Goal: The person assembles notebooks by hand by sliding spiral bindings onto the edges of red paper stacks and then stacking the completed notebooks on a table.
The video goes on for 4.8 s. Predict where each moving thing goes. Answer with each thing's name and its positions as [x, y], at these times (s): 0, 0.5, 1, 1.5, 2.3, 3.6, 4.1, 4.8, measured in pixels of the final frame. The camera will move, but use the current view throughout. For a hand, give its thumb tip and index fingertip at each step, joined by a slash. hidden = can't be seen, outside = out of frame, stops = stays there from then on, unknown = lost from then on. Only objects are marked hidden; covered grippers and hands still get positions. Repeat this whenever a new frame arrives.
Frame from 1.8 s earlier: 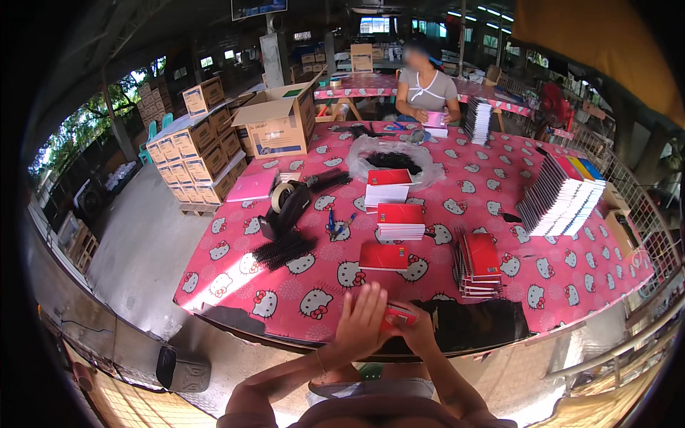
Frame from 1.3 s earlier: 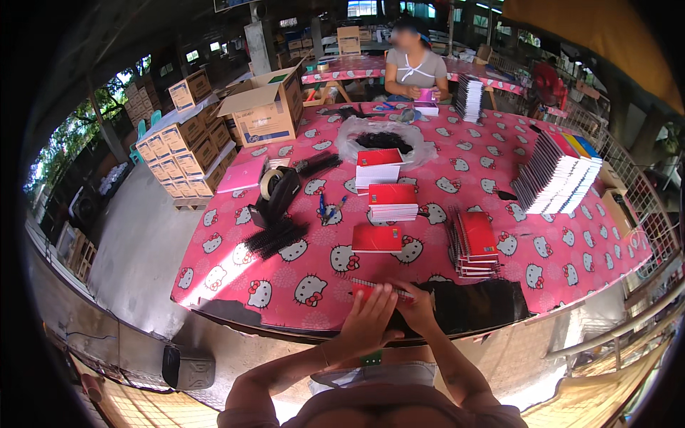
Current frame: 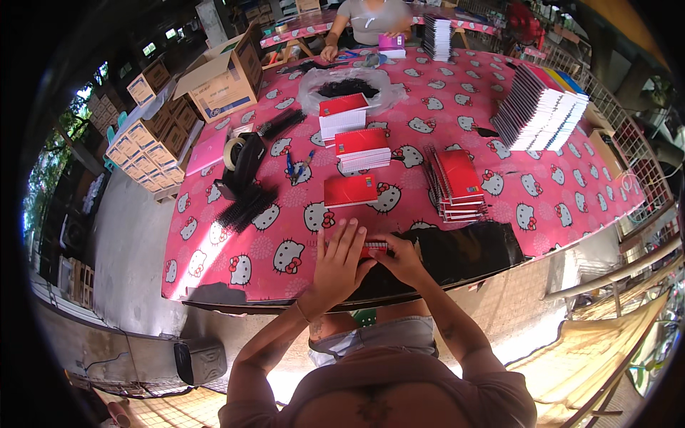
red notebook: [364, 248] [364, 249] [370, 248] [453, 180] [458, 170] stops
red notebook: [351, 189] [351, 189] [351, 189] [346, 190] [370, 245] [367, 252] [369, 256] [374, 248]
black spiral coil: [364, 243] [365, 245] [370, 244] [476, 181] [442, 171] stops
black spiral coil: hidden hidden hidden hidden [250, 210] [305, 246] [314, 241] [324, 235]
left hand: [372, 258]/[368, 234] [370, 251]/[369, 240] [371, 252]/[370, 241] [350, 202]/[351, 189] [265, 205]/[262, 197] [331, 251]/[329, 240] [348, 252]/[337, 225] [374, 280]/[351, 239]
right hand: [371, 254]/[370, 236] [390, 245]/[386, 239] [388, 239]/[388, 232] [462, 171]/[464, 155] [378, 249]/[385, 232] [373, 256]/[370, 247] stops

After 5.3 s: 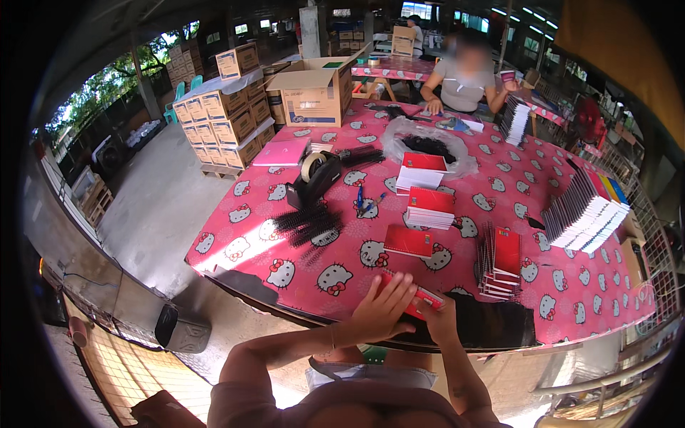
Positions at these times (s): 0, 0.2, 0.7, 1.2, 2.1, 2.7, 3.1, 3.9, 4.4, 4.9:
red notebook: [411, 297] [402, 297] [405, 299] [406, 296] [428, 292] [506, 250] stops
red notebook: [409, 241] [409, 241] [409, 241] [409, 241] [409, 241] [415, 249] [412, 297] stops
black spiral coil: [389, 277] [385, 282] [388, 286] [405, 289] [431, 286] [492, 247] stops
black spiral coil: hidden hidden hidden hidden hidden hidden [317, 236] [363, 278] stops
left hand: [414, 328]/[407, 285] [416, 321]/[412, 276] [415, 327]/[415, 286] [411, 304]/[412, 286] [425, 281]/[435, 269] [402, 267]/[411, 256] [332, 241]/[330, 233] [374, 284]/[378, 275] [381, 283]/[385, 273] [378, 283]/[386, 276]
right hand: [410, 304]/[410, 294] [406, 303]/[404, 292] [404, 304]/[401, 293] [403, 303]/[406, 290] [438, 298]/[441, 279] [438, 285]/[456, 255] [418, 300]/[424, 288] [416, 299]/[414, 289] stops

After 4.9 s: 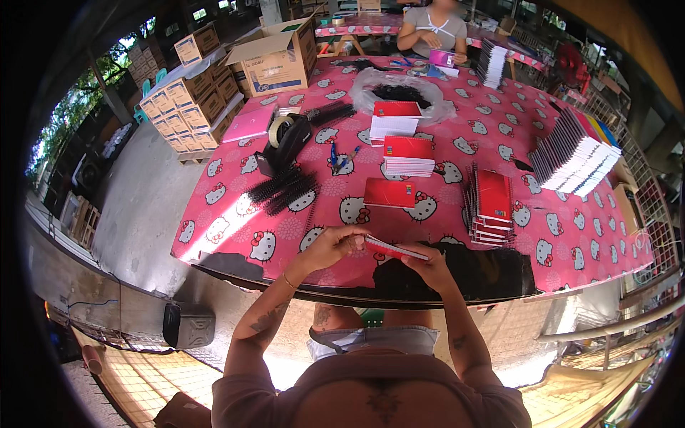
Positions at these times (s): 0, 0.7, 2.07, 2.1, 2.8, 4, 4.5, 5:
red notebook: [395, 250] [394, 252] [395, 253] [395, 255] [393, 263] [397, 255] [492, 194] [496, 195]
red notebook: [390, 193] [390, 193] [390, 193] [390, 193] [390, 193] [390, 193] [387, 193] [377, 284]
black spiral coil: [346, 234] [344, 232] [373, 235] [373, 237] [368, 247] [397, 248] [513, 199] [481, 194]
left hand: [361, 242]/[369, 233] [370, 247]/[373, 230] [400, 270]/[392, 226] [401, 282]/[395, 238] [407, 288]/[401, 248] [403, 259]/[399, 253] [404, 191]/[402, 177] [377, 302]/[383, 277]
right hand: [402, 259]/[399, 246] [403, 258]/[399, 246] [396, 260]/[393, 246] [398, 261]/[394, 249] [393, 270]/[390, 254] [411, 258]/[416, 252] [498, 200]/[513, 177] [387, 313]/[381, 282]

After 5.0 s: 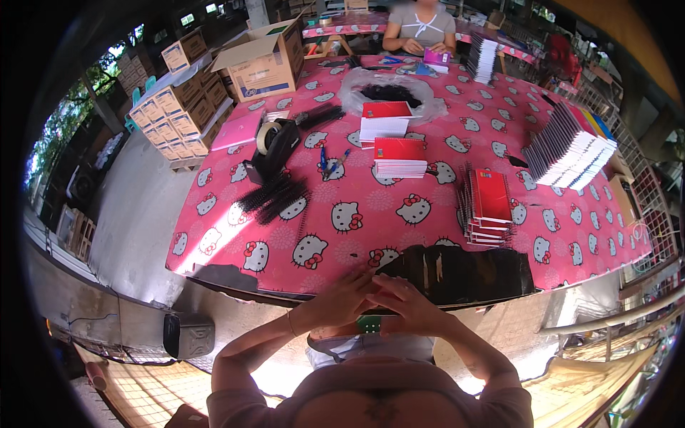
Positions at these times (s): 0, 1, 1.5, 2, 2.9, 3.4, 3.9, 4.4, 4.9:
red notebook: [371, 289] [383, 256] [382, 257] [380, 259] [389, 260] [394, 269] [383, 261] [385, 258] [380, 253]
black spiral coil: hidden [328, 253] [329, 243] [326, 247] [347, 242] [370, 252] [361, 251] [377, 251] [373, 242]
left hand: [373, 308]/[377, 282] [342, 254]/[343, 246] [345, 244]/[343, 239] [350, 258]/[353, 245] [389, 266]/[370, 221] [400, 283]/[388, 239] [403, 293]/[393, 251] [387, 271]/[385, 242] [404, 289]/[396, 247]
right hand: [383, 319]/[375, 288] [387, 263]/[389, 253] [387, 264]/[389, 255] [387, 264]/[389, 256] [393, 257]/[396, 252] [393, 265]/[393, 254] [387, 268]/[386, 256] [384, 263]/[383, 252] [390, 261]/[386, 253]

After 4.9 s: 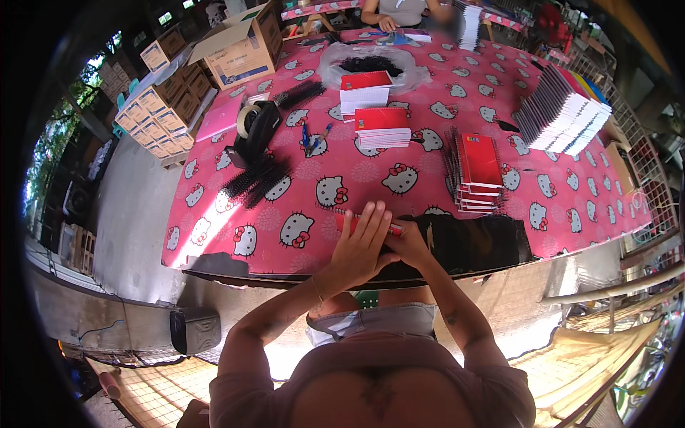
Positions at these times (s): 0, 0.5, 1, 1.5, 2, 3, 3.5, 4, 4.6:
red notebook: [370, 227] [376, 230] [377, 230] [407, 218] [487, 156] stops
stack of unbound red notebooks: [382, 127] [382, 127] [382, 127] [382, 127] [382, 127] [366, 126] [350, 161] [358, 179] [357, 183]
black spiral coil: [361, 216] [374, 223] [377, 223] [407, 214] [471, 153] stops
left hand: [396, 264]/[385, 219] [386, 236]/[386, 213] [389, 234]/[388, 223] [400, 220]/[410, 205] [357, 119]/[350, 113] [346, 121]/[347, 122] [335, 167]/[327, 143] [348, 200]/[332, 157] [372, 194]/[356, 154]
right hand: [381, 235]/[377, 227] [381, 238]/[381, 225] [402, 230]/[400, 224] [419, 218]/[422, 196] [418, 168]/[439, 138] [385, 152]/[396, 142] [372, 165]/[383, 145] [365, 201]/[388, 150] [372, 194]/[389, 156]

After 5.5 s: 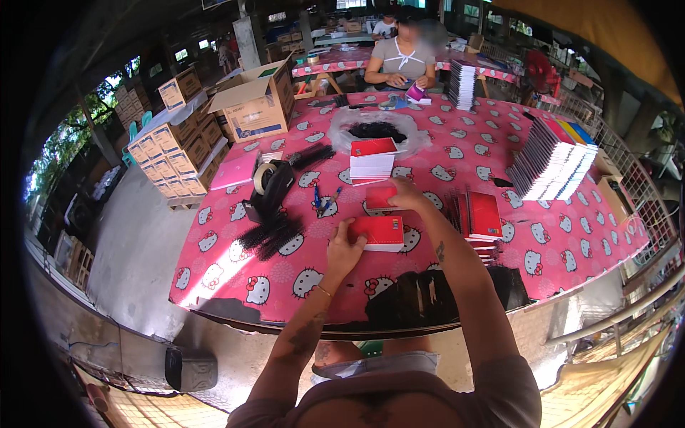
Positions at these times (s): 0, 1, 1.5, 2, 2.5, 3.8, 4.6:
red notebook: [387, 198] [371, 260] [370, 282] [373, 283] [371, 283] [380, 283] [385, 292]
black spiral coil: hidden hidden hidden [279, 240] [315, 286] [326, 261] [362, 272]
left hand: [367, 235]/[351, 220] [346, 278]/[354, 264] [352, 289]/[355, 265] [295, 242]/[292, 234] [329, 282]/[327, 272] [369, 302]/[351, 267] [388, 312]/[367, 273]
right hand: [389, 209]/[391, 180] [391, 276]/[374, 235] [375, 287]/[380, 272] [380, 289]/[378, 278] [380, 287]/[376, 276] [384, 285]/[380, 274] [384, 292]/[379, 282]

